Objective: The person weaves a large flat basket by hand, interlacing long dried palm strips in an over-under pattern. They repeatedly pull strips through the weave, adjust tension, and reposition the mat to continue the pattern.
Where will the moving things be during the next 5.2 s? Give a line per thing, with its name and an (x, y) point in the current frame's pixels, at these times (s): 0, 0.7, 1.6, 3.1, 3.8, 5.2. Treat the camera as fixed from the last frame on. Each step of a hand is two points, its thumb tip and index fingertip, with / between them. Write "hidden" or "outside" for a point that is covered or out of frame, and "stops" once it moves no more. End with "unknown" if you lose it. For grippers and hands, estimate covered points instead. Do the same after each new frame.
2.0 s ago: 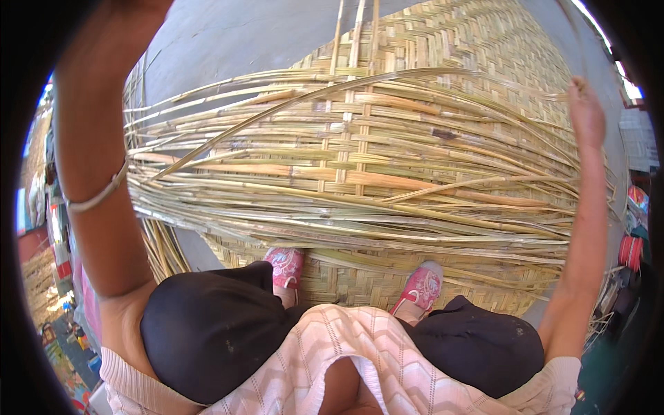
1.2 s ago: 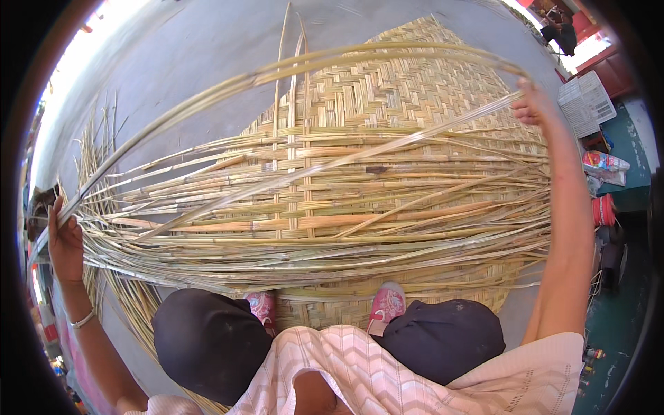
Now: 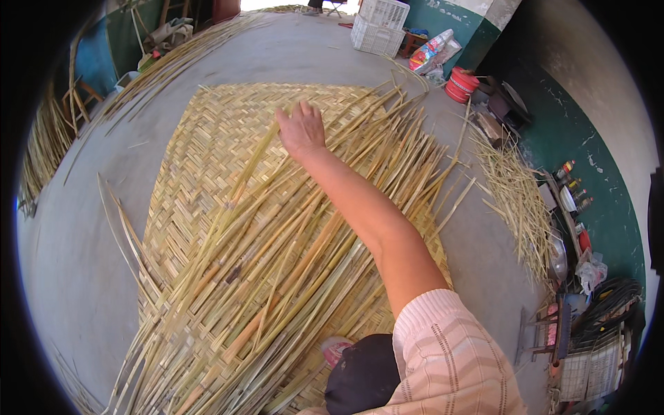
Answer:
bunch of flat yellow-green palm strips: (233, 197) (210, 256) (219, 188) (258, 222) (167, 263) (185, 269)
left hand: outside (112, 355)/(111, 344) outside (119, 371)/(119, 360) (128, 288)/(134, 283) (127, 268)/(138, 274)
right hand: (282, 126)/(281, 110) (214, 228)/(221, 221) (280, 91)/(276, 92) (325, 144)/(318, 147) (165, 257)/(170, 251) (177, 261)/(179, 260)

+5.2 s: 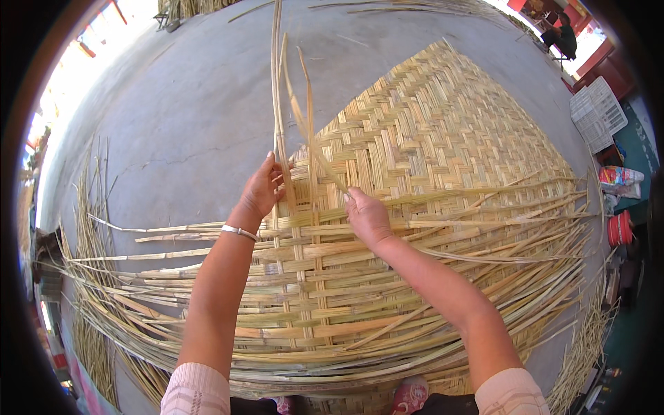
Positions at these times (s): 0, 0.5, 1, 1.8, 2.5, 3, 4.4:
bunch of flat yellow-green palm strips: (348, 211) (356, 183) (359, 166) (354, 200) (356, 206) (359, 206) (331, 207)
left hand: (271, 152)/(281, 168) (258, 167)/(262, 162) (277, 160)/(272, 143) (272, 205)/(259, 209) (269, 207)/(258, 208) (283, 229)/(278, 209) (166, 338)/(171, 329)
right hand: (346, 197)/(347, 196) (398, 194)/(404, 201) (416, 179)/(427, 190) (421, 192)/(441, 200) (419, 199)/(442, 205) (423, 198)/(437, 200) (399, 340)/(412, 341)

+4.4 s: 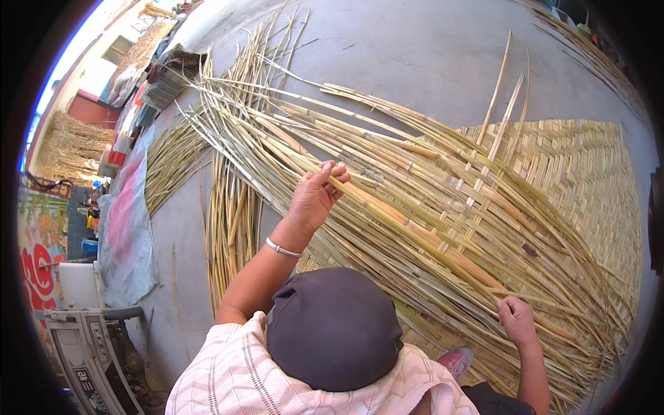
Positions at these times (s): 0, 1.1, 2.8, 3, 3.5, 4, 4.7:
long yellow-green palm strips: (405, 230) (479, 168) (545, 186) (490, 181) (374, 207) (429, 233) (455, 246)
left hand: (326, 164)/(333, 162) (279, 59)/(293, 65) unknown
right hand: (498, 303)/(501, 313) (577, 302)/(579, 315) (566, 329)/(567, 330) (570, 332)/(571, 333) (569, 351)/(574, 348) (567, 361)/(566, 362) (555, 333)/(560, 332)

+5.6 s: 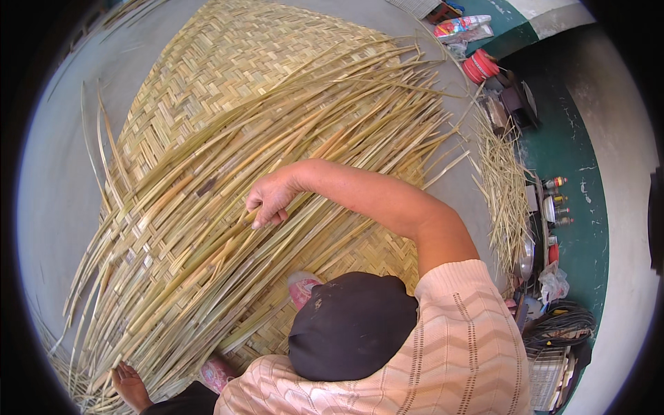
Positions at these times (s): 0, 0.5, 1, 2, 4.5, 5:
long yellow-green palm strips: (213, 249) (191, 238) (168, 196) (114, 268) (256, 145) (496, 28)
left hand: (109, 368)/(110, 360) (80, 365)/(76, 353) unknown
right hand: (254, 227)/(268, 221) (211, 240)/(229, 232) (194, 201)/(209, 187) (271, 195)/(266, 182) (373, 100)/(370, 91) unknown

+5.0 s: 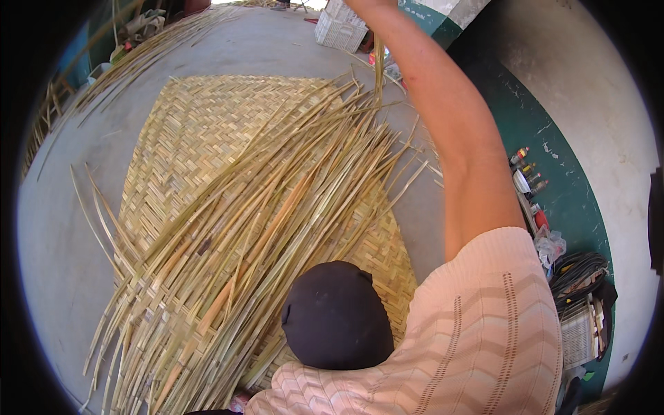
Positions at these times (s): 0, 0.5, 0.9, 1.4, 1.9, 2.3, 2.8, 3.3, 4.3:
long yellow-green palm strips: (379, 57) hidden (80, 117) (139, 260) (111, 357) (133, 356) (172, 396) (187, 389) (201, 404)
left hand: (83, 395)/(84, 392) outside/(98, 411) unknown

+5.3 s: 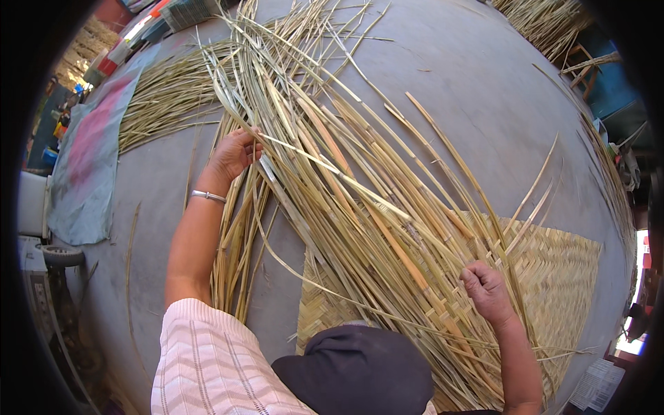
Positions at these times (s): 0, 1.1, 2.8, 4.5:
long yellow-green palm strips: (368, 309) (490, 332) (513, 303) (537, 292)
thin pale palm strip: (399, 213) (517, 302) stops
left hand: (251, 129)/(254, 131) (413, 308)/(414, 303) unknown
right hand: (465, 274)/(464, 279) (490, 339)/(492, 323) (506, 332)/(507, 327) (533, 331)/(531, 331)

